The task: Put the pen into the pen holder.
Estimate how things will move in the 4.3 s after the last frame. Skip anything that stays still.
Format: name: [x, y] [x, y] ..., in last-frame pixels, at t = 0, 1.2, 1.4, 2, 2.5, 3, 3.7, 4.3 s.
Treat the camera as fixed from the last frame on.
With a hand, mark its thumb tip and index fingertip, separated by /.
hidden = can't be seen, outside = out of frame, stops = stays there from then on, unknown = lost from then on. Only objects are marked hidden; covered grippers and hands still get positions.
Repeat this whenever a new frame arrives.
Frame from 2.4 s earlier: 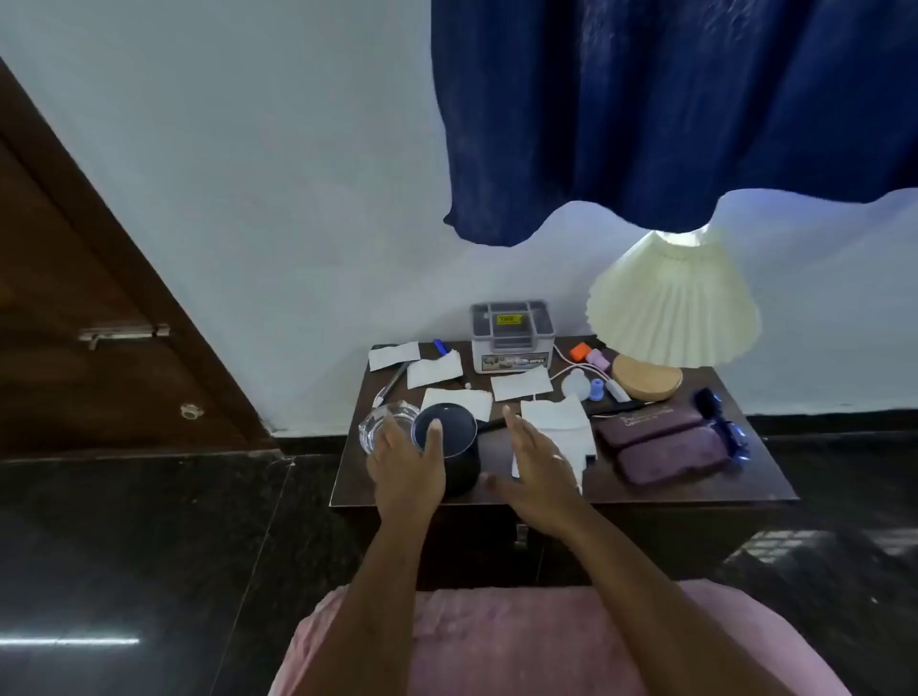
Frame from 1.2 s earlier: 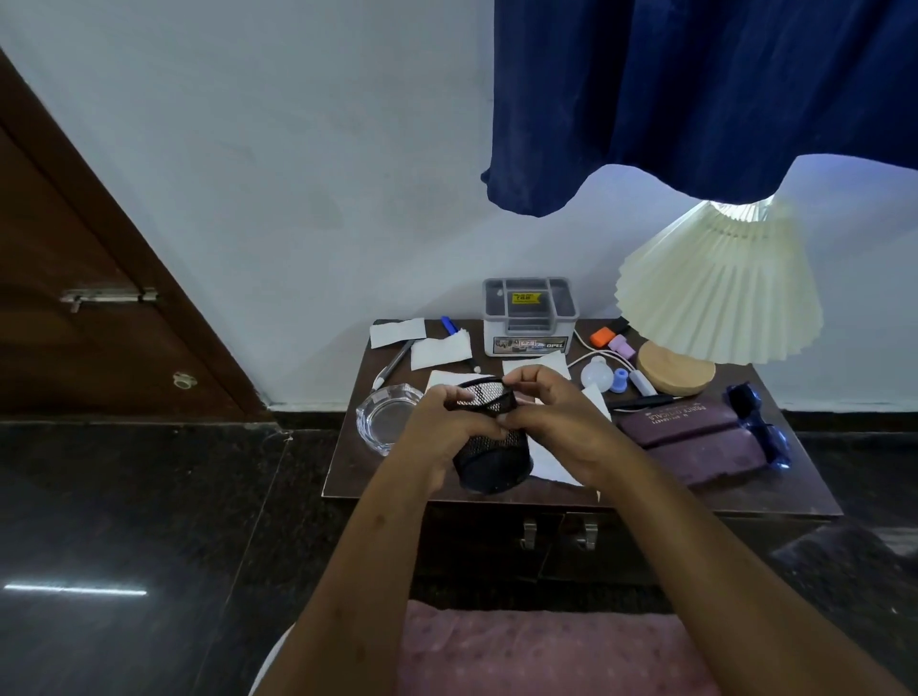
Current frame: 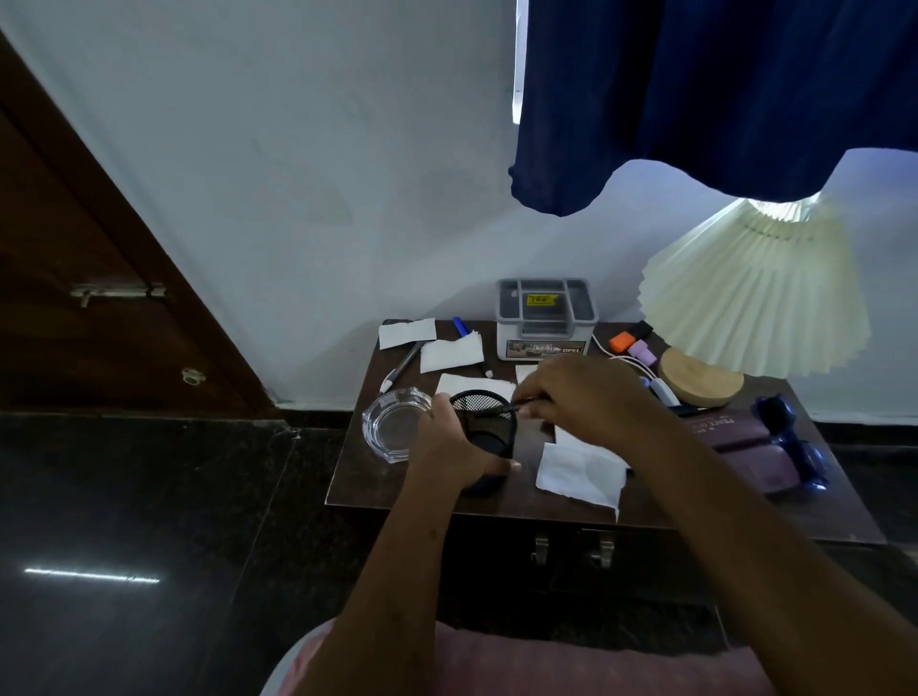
black mesh pen holder: [482, 438] [549, 415] [547, 408] [538, 406] [537, 406] [537, 401] [534, 400] [450, 385]
dark pen with blue tip: [495, 410] [582, 421] [580, 411] [571, 404] [572, 409] [571, 401] [542, 412] [478, 369]
black pen: hidden hidden hidden [644, 370] [650, 300] [615, 311] [550, 387] [477, 357]
left hand: [523, 463]/[449, 398] [577, 450]/[528, 367] [574, 445]/[526, 363] [567, 439]/[513, 360] [567, 442]/[515, 364] [568, 436]/[518, 360] [559, 434]/[519, 357] [486, 394]/[427, 347]
right hand: [519, 403]/[506, 394] [648, 409]/[648, 400] [650, 402]/[644, 388] [652, 388]/[647, 350] [632, 299]/[624, 306] [609, 298]/[595, 284] [553, 378]/[535, 364] [618, 367]/[601, 369]

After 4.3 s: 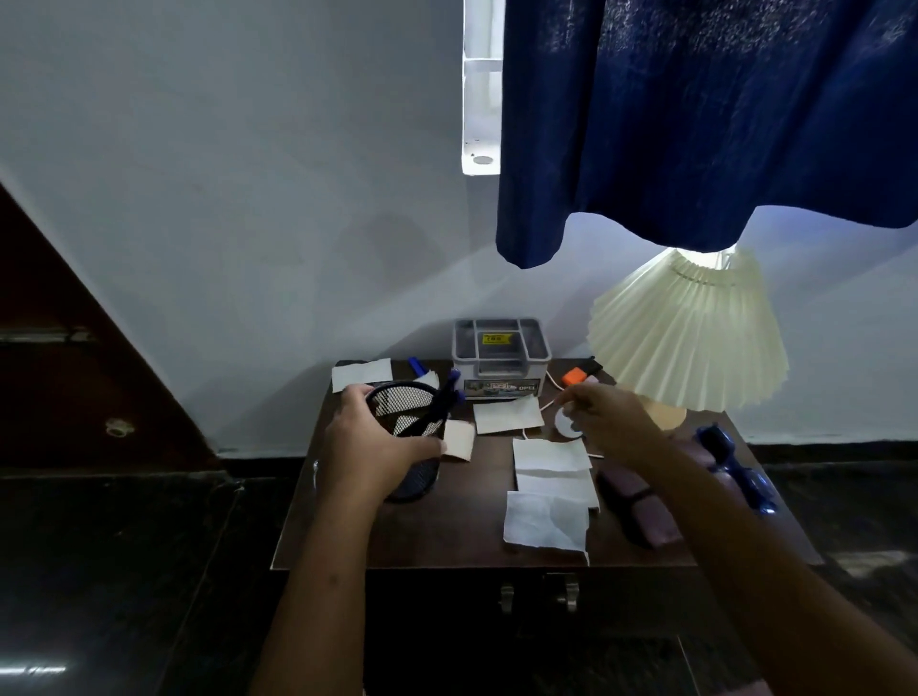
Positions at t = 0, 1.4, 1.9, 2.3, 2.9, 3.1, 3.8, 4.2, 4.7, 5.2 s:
black mesh pen holder: [407, 431] [270, 406] [277, 404] [304, 407] [345, 406] [352, 407] [320, 397] [339, 393] [391, 400] [394, 401]
dark pen with blue tip: [436, 413] [308, 394] [317, 394] [337, 402] hidden hidden hidden hidden hidden hidden
black pen: [435, 402] [305, 377] [313, 381] [336, 391] hidden hidden hidden hidden hidden hidden
grey and white pen: hidden hidden [375, 386] [421, 328] [355, 383] [365, 394] [336, 367] [362, 365] hidden hidden
pen with bright blue cap: [419, 369] [419, 369] [419, 369] [419, 369] [419, 369] [418, 370] [414, 372] [424, 332] [414, 365] [429, 392]
left hand: [444, 439]/[383, 392] [325, 404]/[236, 389] [334, 411]/[245, 385] [355, 422]/[274, 384] [385, 446]/[333, 370] [393, 452]/[344, 371] [366, 417]/[292, 373] [387, 419]/[316, 366] [431, 445]/[385, 369] [428, 446]/[381, 368]
right hand: [572, 404]/[557, 407] [368, 427]/[355, 420] [382, 386]/[378, 387] [432, 324]/[423, 318] [387, 381]/[376, 377] [376, 387]/[367, 382] [431, 400]/[425, 394] [426, 354]/[423, 352] [407, 384]/[390, 371] [437, 387]/[422, 376]

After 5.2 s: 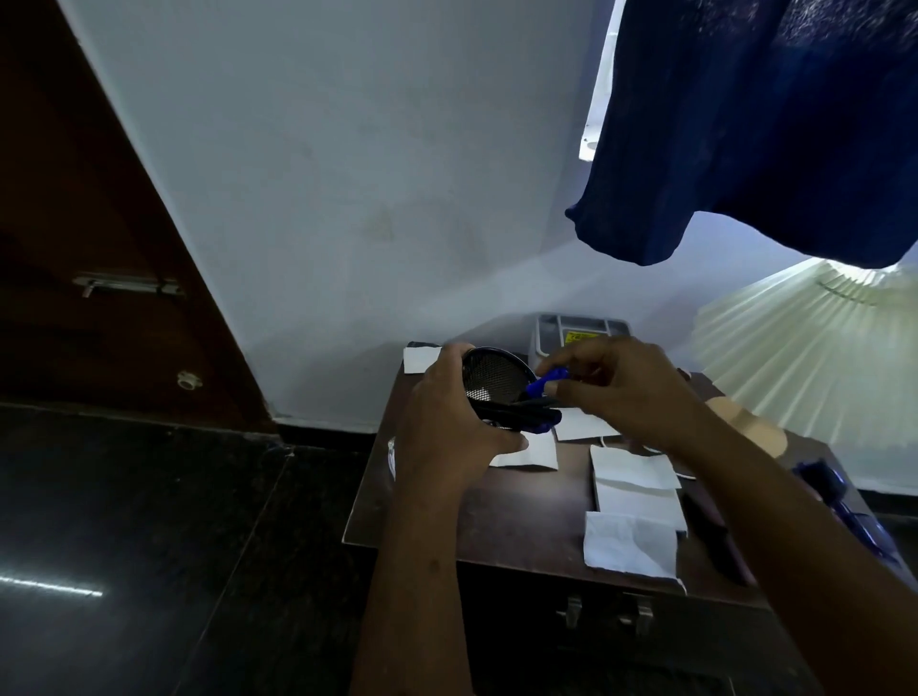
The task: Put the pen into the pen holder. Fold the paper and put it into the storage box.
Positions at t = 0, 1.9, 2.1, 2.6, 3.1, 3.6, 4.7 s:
black mesh pen holder: [495, 390] [579, 412] [581, 411] [560, 431] [549, 439] [469, 378] [429, 336]
pen with bright blue cap: [539, 386] [607, 423] [610, 419] [583, 441] [577, 459] [492, 391] [418, 344]
orange highlighter: hidden [650, 384] [653, 370] [667, 355] [563, 442] [471, 365] hidden
white paper slip: [420, 359] [420, 359] [420, 359] [420, 359] [420, 359] hidden [477, 343]
left hand: [528, 442]/[484, 354] [608, 455]/[559, 378] [613, 457]/[562, 381] [584, 481]/[544, 395] [579, 498]/[545, 399] [509, 413]/[439, 351] [462, 341]/[395, 314]
right hand: [545, 382]/[531, 368] [660, 376]/[654, 380] [651, 366]/[647, 367] [659, 365]/[661, 350] [569, 417]/[554, 401] [555, 385]/[538, 382] [501, 368]/[488, 350]

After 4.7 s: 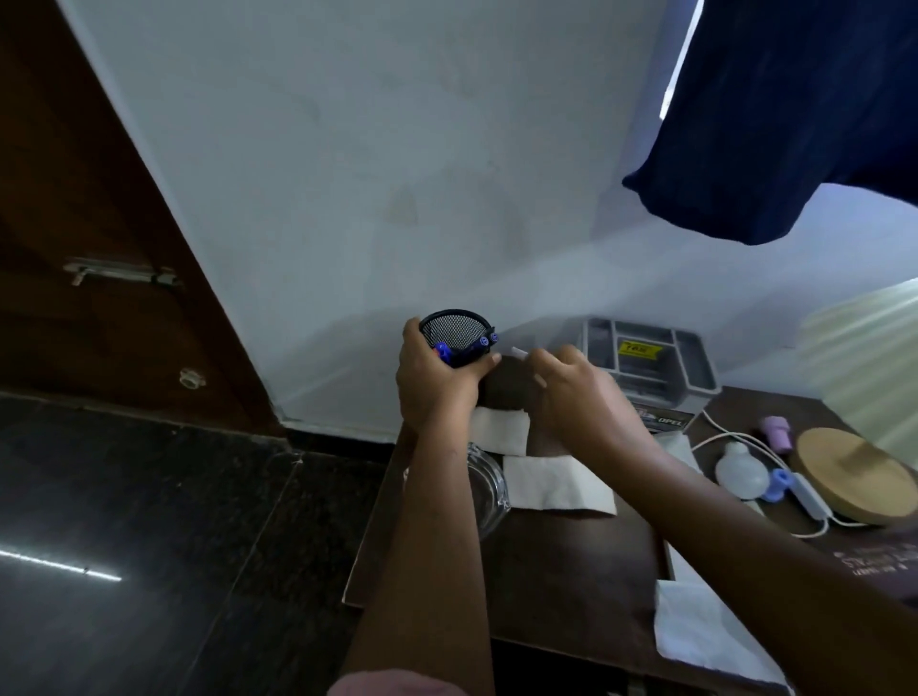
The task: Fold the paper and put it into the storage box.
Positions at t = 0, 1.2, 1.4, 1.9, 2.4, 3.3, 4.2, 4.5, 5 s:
black mesh pen holder: [458, 342] [471, 334] [476, 337] [483, 338] [509, 349] stops
pen with bright blue cap: [443, 352] [474, 333] [481, 334] [482, 335] [490, 336] [513, 340] stops
orange highlighter: hidden [453, 346] [460, 346] hidden hidden [488, 354] stops
white paper slip: [519, 353] [524, 399] [533, 390] [532, 398] [597, 339] [831, 469] [889, 414] [737, 412] [690, 436]
white paper slip: [499, 431] [499, 431] [522, 428] [535, 435] [578, 376] [829, 573] [783, 497] [781, 526] hidden
left hand: [497, 349]/[416, 314] [476, 342]/[457, 338] [483, 340]/[464, 337] [488, 347]/[466, 312] [516, 265]/[489, 252] [660, 438]/[679, 459] [676, 440]/[663, 419] [649, 426]/[702, 428] [658, 428]/[645, 408]
right hand: [546, 384]/[530, 361] [519, 441]/[505, 398] [526, 439]/[515, 389] [549, 443]/[530, 387] [588, 392]/[594, 330] [720, 583]/[759, 421] [832, 442]/[837, 373] [738, 480]/[751, 396] [727, 485]/[721, 412]

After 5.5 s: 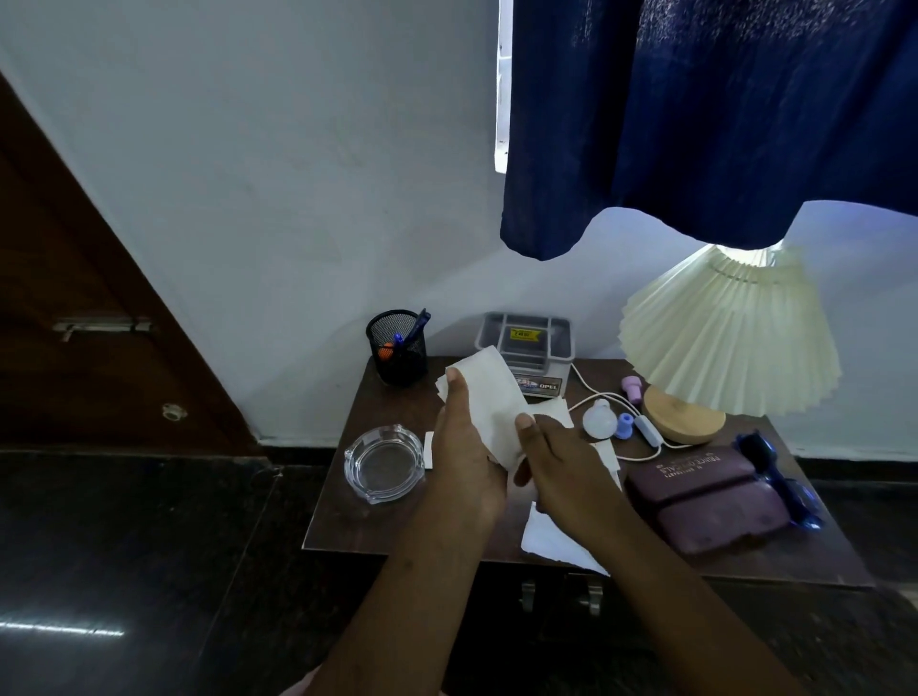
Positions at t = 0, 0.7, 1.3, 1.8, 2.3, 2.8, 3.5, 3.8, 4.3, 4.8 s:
white paper slip: [491, 399] [476, 392] [492, 394] [494, 396] [480, 405] [485, 405] [510, 427] [531, 437] hidden hidden
white paper slip with frayed corner: [556, 541] [556, 541] [556, 541] [556, 541] [556, 541] [529, 549] [597, 395] [557, 373] [549, 410] [512, 391]
left hand: [456, 366]/[490, 373] [461, 362]/[483, 365] [400, 355]/[467, 355] [441, 357]/[515, 368] [488, 398]/[479, 386] [490, 396]/[484, 383] [498, 406]/[501, 398] [506, 411]/[522, 414] [455, 377]/[528, 384] [450, 378]/[527, 380]
right hand: [519, 409]/[510, 444] [506, 416]/[509, 379] [529, 399]/[535, 343] [522, 411]/[510, 391] [546, 465]/[541, 438] [537, 544]/[524, 525] [604, 382]/[598, 370] [566, 379]/[562, 368] [570, 389]/[594, 366] [545, 396]/[533, 372]

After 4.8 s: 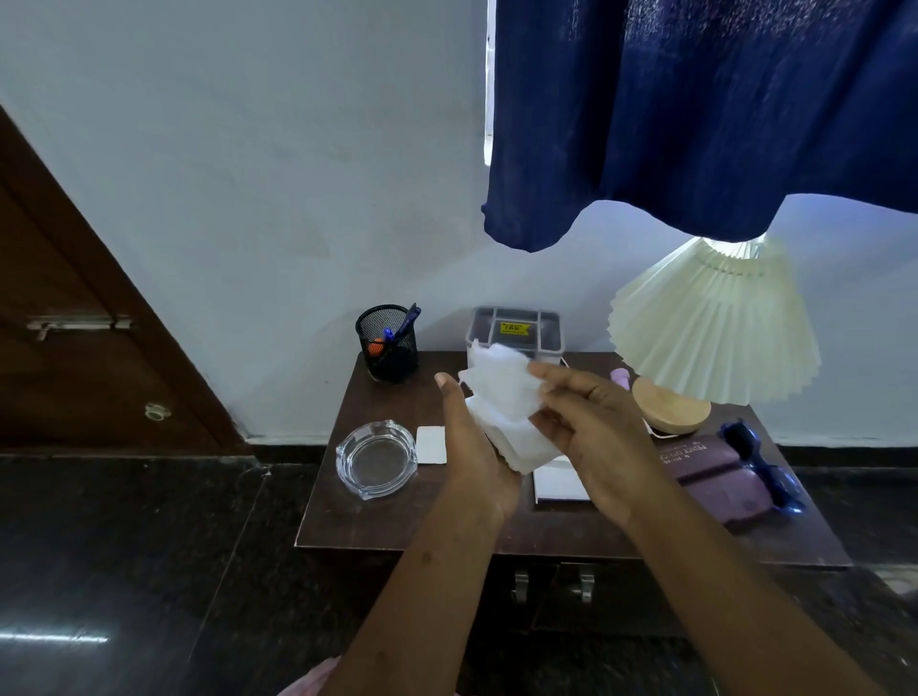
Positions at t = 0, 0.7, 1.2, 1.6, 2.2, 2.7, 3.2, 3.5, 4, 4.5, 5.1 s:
white paper slip with frayed corner: [505, 383] [505, 405] [511, 421] [493, 419] [497, 417] [491, 413] [480, 411] hidden hidden hidden hidden
white paper slip: [571, 450] [571, 450] [571, 450] [566, 446] [549, 452] [546, 457] [550, 375] [526, 410] [513, 408] [415, 387] [391, 385]
white paper slip: [540, 408] [540, 408] [540, 408] [540, 408] [540, 408] [540, 408] [540, 408] [531, 410] [521, 412] [515, 413] [489, 395]
left hand: [443, 371]/[520, 372] [498, 388]/[494, 383] [494, 402]/[495, 390] [475, 401]/[469, 395] [475, 398]/[472, 395] [466, 396]/[464, 395] [456, 393]/[459, 389] [456, 369]/[514, 380] [525, 391]/[523, 383] [406, 380]/[403, 373] [387, 381]/[380, 372]
right hand: [538, 388]/[526, 364] [528, 406]/[521, 367] [575, 433]/[558, 417] [549, 501]/[548, 466] [553, 476]/[536, 450] [553, 479]/[531, 470] [577, 360]/[556, 341] [528, 375]/[526, 339] [538, 385]/[534, 362] [532, 425]/[523, 402] [511, 395]/[493, 376]

